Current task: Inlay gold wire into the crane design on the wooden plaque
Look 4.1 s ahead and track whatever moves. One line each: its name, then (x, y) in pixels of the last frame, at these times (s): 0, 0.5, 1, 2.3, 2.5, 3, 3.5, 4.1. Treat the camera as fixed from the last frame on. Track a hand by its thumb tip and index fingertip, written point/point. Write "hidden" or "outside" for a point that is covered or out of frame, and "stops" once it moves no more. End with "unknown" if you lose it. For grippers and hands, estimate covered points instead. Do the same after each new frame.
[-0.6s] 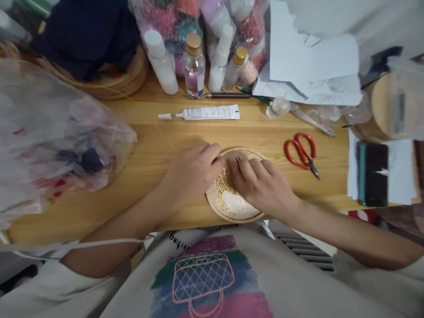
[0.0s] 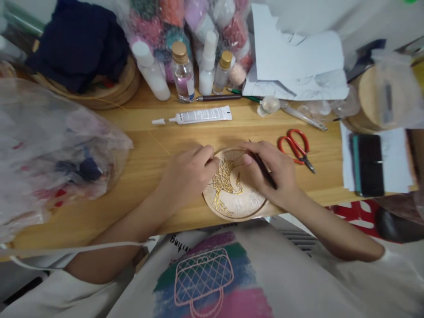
black tweezers: (262, 167) (255, 170) (248, 168) (264, 160) hidden hidden hidden hidden
thin gold wire: (161, 145) (161, 144) (160, 145) (143, 156) (137, 155) hidden hidden hidden
left hand: (215, 159)/(209, 168) (212, 159)/(208, 169) (215, 158)/(209, 168) (216, 149)/(220, 146) unknown
right hand: (245, 159)/(237, 150) (234, 167)/(232, 163) (229, 165)/(226, 166) (240, 149)/(234, 157) unknown

